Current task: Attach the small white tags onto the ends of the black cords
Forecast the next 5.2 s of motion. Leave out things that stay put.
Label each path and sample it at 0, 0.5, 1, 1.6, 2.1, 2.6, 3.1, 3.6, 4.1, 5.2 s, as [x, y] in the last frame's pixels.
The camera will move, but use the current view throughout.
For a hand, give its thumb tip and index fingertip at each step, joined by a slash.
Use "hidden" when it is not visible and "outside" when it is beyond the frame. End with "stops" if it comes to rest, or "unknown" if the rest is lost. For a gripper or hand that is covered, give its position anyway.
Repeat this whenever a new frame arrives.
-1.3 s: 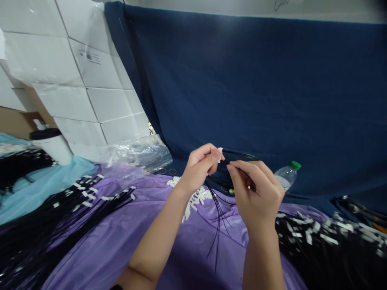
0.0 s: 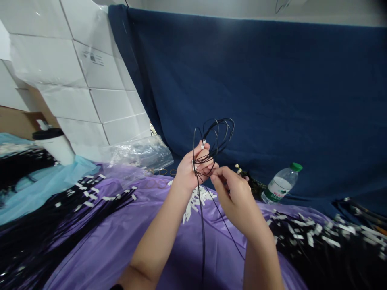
black cord bundle with white ends: [212, 147] [209, 144] [214, 146] [232, 150] [233, 151] [233, 155] [237, 159] [234, 154] [221, 151] [225, 151]
left hand: [202, 143]/[206, 150] [196, 140]/[199, 146] [194, 136]/[197, 147] [210, 141]/[214, 152] [211, 142]/[214, 154] [217, 147]/[218, 157] [225, 151]/[225, 163] [217, 144]/[218, 156] [199, 133]/[202, 152] [208, 139]/[209, 152]
right hand: [214, 178]/[211, 184] [248, 183]/[239, 190] [282, 184]/[274, 172] [236, 168]/[234, 169] [237, 169]/[235, 170] [239, 169]/[236, 170] [237, 167]/[235, 168] [244, 167]/[249, 161] [220, 184]/[214, 184] [285, 161]/[269, 158]

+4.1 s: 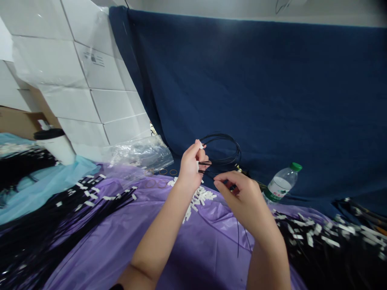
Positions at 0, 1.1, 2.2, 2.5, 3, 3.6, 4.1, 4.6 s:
black cord bundle with white ends: [220, 151] [224, 151] [236, 152] [240, 157] [243, 160] [245, 165] stops
left hand: [199, 133]/[201, 152] [207, 139]/[208, 152] [208, 144]/[215, 150] [217, 151]/[219, 153] [218, 154]/[220, 155] [225, 156]/[226, 162] [230, 158]/[232, 164] [226, 156]/[229, 160]
right hand: [219, 183]/[214, 184] [284, 161]/[268, 158] [235, 172]/[228, 174] [244, 172]/[236, 182] [245, 177]/[245, 196] [232, 168]/[221, 181] [249, 164]/[220, 194] [239, 168]/[223, 192]

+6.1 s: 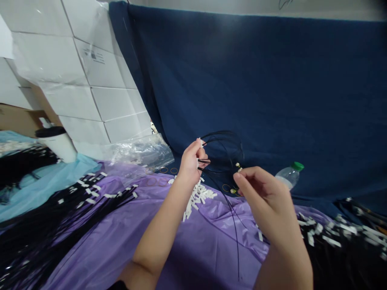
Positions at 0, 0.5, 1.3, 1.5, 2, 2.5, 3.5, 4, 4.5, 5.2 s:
black cord bundle with white ends: [221, 148] [211, 146] [210, 145] [213, 147] [240, 158] [242, 160] [243, 167] [196, 136] [198, 138] [225, 245]
left hand: [201, 136]/[205, 145] [202, 142]/[205, 146] [192, 137]/[195, 144] [196, 135]/[199, 145] [222, 145]/[224, 155] [225, 148]/[228, 159] [230, 154]/[231, 159] [170, 130]/[178, 137] [176, 131]/[182, 140] [181, 203]/[194, 209]
right hand: [236, 177]/[234, 182] [212, 189]/[209, 192] [300, 180]/[278, 173] [328, 206]/[309, 182] [234, 166]/[226, 173] [231, 169]/[225, 179] [229, 171]/[223, 177] [212, 175]/[202, 181] [264, 160]/[251, 158] [245, 284]/[227, 281]

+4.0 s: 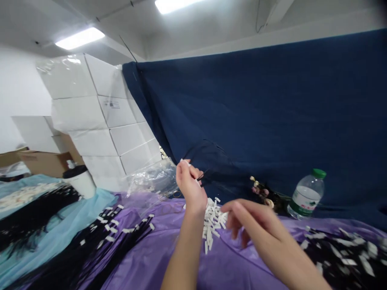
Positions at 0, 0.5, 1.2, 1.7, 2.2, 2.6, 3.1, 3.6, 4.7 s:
black cord bundle with white ends: [207, 160] [209, 163] [262, 288] outside outside outside outside outside hidden
left hand: [182, 158]/[190, 163] [188, 160]/[194, 166] [208, 241]/[220, 245] outside outside/[222, 280] outside outside/[242, 289] outside unknown
right hand: [230, 201]/[220, 206] [280, 175]/[265, 174] outside unknown

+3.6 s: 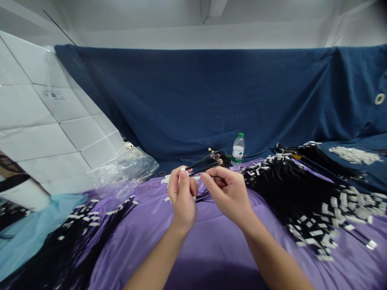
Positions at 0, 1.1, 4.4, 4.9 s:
black cord bundle with white ends: [200, 176] [294, 191] hidden hidden
black cord bundle with white ends: hidden hidden [96, 230] [85, 219]
left hand: [183, 170]/[190, 172] [269, 161]/[268, 168] unknown
right hand: [204, 176]/[205, 185] [322, 186]/[294, 187] [110, 199]/[110, 192] [97, 171]/[95, 171]

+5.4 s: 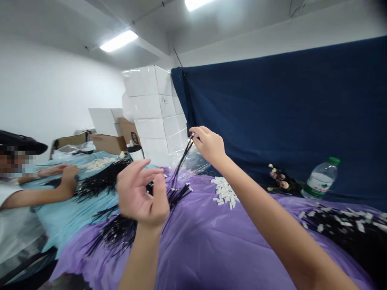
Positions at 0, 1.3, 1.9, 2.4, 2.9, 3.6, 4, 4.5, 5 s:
black cord bundle with white ends: [180, 164] [241, 166] [225, 158] [236, 160] [253, 165] [261, 171] [260, 169] [259, 173] [256, 176]
small white tag: hidden hidden hidden [239, 177] [264, 148] [261, 149] [256, 148] [241, 143] [245, 145]
left hand: [157, 167]/[149, 155] [241, 145]/[240, 145] [219, 143]/[218, 141] [224, 143]/[224, 141] [244, 154]/[244, 155] [256, 149]/[256, 155] [255, 147]/[252, 155] [242, 140]/[242, 149] [241, 145]/[245, 150]
right hand: [195, 137]/[190, 132] [253, 163]/[252, 167] [239, 178]/[240, 174] [238, 175]/[239, 174] [266, 147]/[263, 146] [258, 149]/[260, 150] [255, 148]/[255, 150] [247, 157]/[248, 162] [252, 151]/[252, 158]

